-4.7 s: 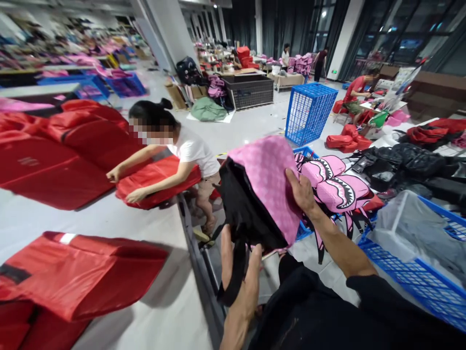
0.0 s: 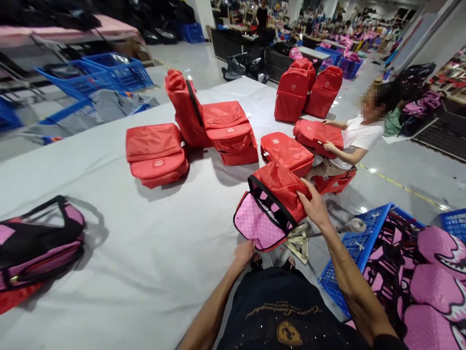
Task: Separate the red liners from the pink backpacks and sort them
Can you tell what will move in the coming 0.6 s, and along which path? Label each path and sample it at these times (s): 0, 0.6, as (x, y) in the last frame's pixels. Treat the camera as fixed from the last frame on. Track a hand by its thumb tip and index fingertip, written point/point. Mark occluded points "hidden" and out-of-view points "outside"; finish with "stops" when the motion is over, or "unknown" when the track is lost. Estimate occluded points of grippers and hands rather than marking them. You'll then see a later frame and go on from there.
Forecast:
pink backpack with red liner: (273, 202) (310, 226)
left hand: (256, 244)/(257, 246) (287, 245)/(292, 246)
right hand: (299, 193)/(298, 182) (333, 227)/(331, 216)

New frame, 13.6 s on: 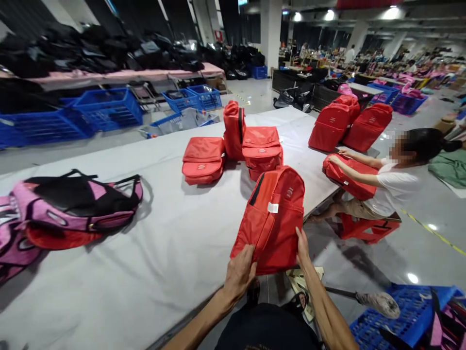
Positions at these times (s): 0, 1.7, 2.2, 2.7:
pink backpack with red liner: (271, 222) (258, 224) (268, 227) (306, 273)
left hand: (251, 261)/(256, 248) (247, 259)/(248, 264) (259, 246)/(265, 232) unknown
right hand: (295, 224)/(291, 220) (273, 213)/(276, 199) (269, 220)/(270, 207) (336, 264)/(335, 259)

